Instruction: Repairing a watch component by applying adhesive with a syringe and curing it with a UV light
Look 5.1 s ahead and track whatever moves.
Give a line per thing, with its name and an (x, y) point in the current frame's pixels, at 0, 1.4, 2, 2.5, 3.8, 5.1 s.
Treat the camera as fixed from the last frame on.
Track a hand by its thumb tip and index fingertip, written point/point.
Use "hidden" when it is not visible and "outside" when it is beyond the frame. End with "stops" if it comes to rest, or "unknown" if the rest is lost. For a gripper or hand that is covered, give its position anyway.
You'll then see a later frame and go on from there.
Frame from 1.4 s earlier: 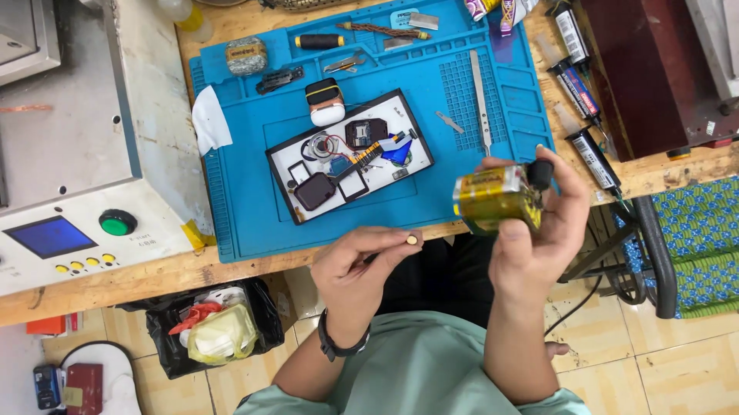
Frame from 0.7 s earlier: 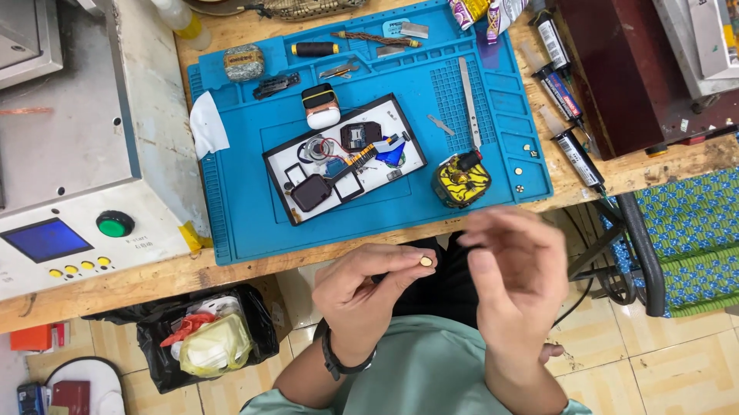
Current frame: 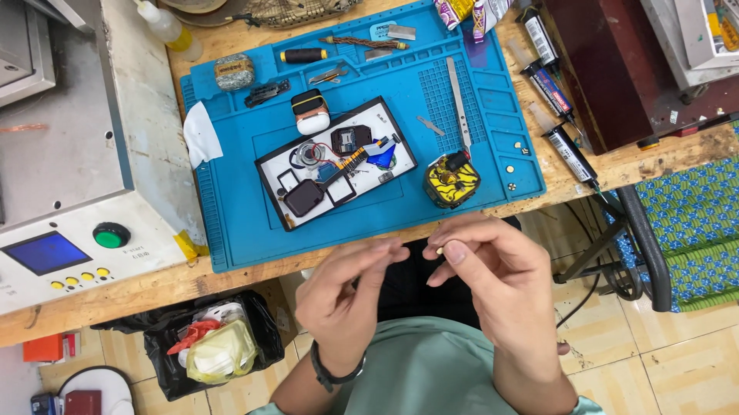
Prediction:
small round gold watch part: (440, 250) (418, 292) (417, 318) (449, 337) (469, 329) (454, 302)
blue and white labelled adhesive syringe: (568, 152) (568, 152) (647, 192) (606, 299) (613, 300) (573, 268)
left hand: (391, 255)/(389, 249) (424, 296)/(417, 283) (427, 334)/(416, 304) (446, 348)/(437, 330) (473, 339)/(463, 322) (463, 314)/(449, 294)
right hand: (451, 245)/(441, 245) (554, 164)/(583, 144) (643, 210)/(661, 184) (633, 337)/(621, 282) (623, 318)/(727, 299) (592, 305)/(640, 262)

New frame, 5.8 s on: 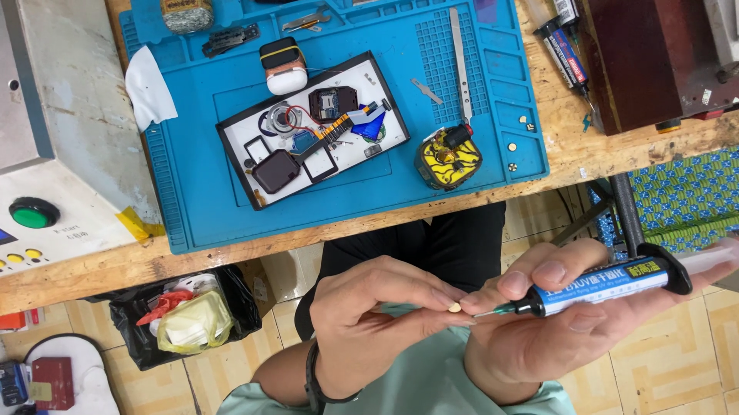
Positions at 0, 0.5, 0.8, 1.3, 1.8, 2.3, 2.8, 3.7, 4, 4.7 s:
small round gold watch part: (454, 307) (454, 307) (456, 319) (462, 332) (463, 338) (462, 336) (459, 334) stops
blue and white labelled adhesive syringe: (604, 285) (600, 284) (608, 289) (610, 302) (611, 307) (610, 304) (605, 302) stops
left hand: (467, 323)/(449, 300) (469, 318)/(451, 296) (473, 335)/(453, 307) (474, 349)/(459, 319) (478, 354)/(461, 323) (477, 353)/(460, 322) (476, 352)/(456, 324) stops
right hand: (622, 311)/(727, 275) (610, 319)/(718, 249) (610, 313)/(728, 286) (605, 329)/(731, 301) (609, 335)/(738, 304) (606, 334)/(735, 294) (599, 330)/(727, 292) (600, 333)/(723, 288) (606, 336)/(724, 279) (607, 331)/(729, 281)

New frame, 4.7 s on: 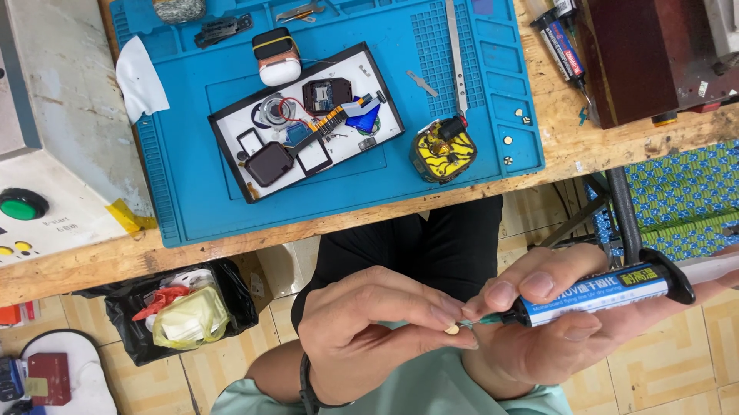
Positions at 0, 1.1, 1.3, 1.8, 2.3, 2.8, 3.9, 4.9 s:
left hand: (473, 348)/(450, 318) (467, 342)/(445, 312) (468, 341)/(444, 314) (468, 340)/(444, 315) (465, 343)/(444, 315) (464, 343)/(443, 314) (462, 333)/(448, 310) (465, 334)/(449, 308)
right hand: (605, 323)/(728, 274) (597, 332)/(716, 262) (600, 318)/(718, 274) (586, 315)/(709, 280) (585, 321)/(714, 281) (595, 307)/(718, 283) (599, 318)/(720, 274) (590, 314)/(710, 279)

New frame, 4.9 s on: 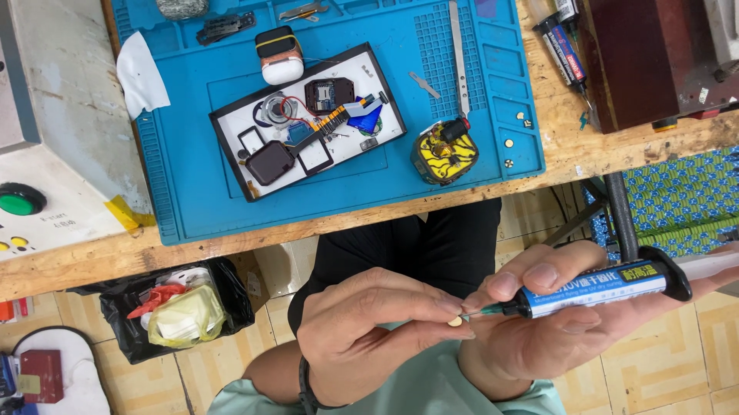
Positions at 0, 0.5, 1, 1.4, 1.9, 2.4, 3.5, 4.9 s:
right hand: (591, 317)/(708, 284) (608, 310)/(726, 285) (619, 308)/(722, 263) (611, 314)/(715, 261) (615, 313)/(717, 249) (638, 283)/(717, 250) (635, 310)/(710, 247) (621, 302)/(718, 253)

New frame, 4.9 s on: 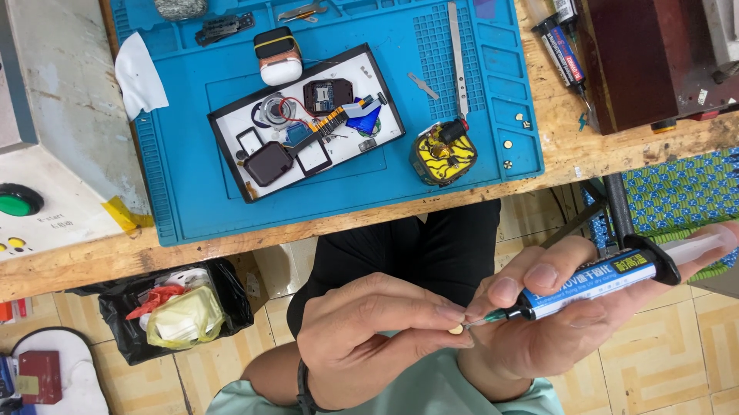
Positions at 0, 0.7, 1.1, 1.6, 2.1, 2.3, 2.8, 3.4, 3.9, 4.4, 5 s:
right hand: (621, 304)/(717, 255) (619, 301)/(716, 260) (618, 302)/(718, 258) (627, 307)/(720, 257) (632, 287)/(721, 258) (622, 292)/(721, 259) (667, 301)/(712, 247) (639, 281)/(720, 255) (648, 285)/(719, 260) (612, 313)/(718, 254) (592, 312)/(714, 261)

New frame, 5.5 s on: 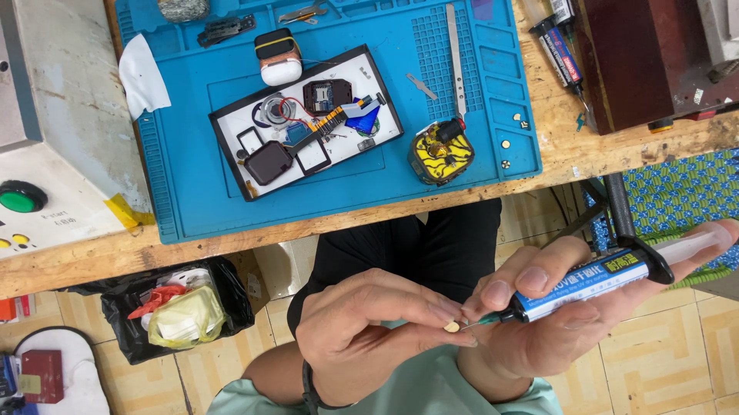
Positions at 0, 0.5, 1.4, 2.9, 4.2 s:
yellow tape-wrapped UV lamp: (441, 153) (441, 153) (441, 153) (447, 259) (455, 280)
small round gold watch part: (451, 326) (453, 321) (410, 255) (392, 260) (391, 276)
blue and white labelled adhesive syringe: (587, 284) (592, 274) (586, 155) (526, 137) (526, 137)
left hand: (468, 340)/(449, 315) (465, 333)/(450, 311) (420, 260)/(406, 254) (400, 277)/(383, 256) (405, 291)/(386, 271)
right hand: (589, 305)/(710, 253) (621, 290)/(708, 235) (566, 183)/(612, 105) (479, 301)/(513, 216) (492, 328)/(528, 232)

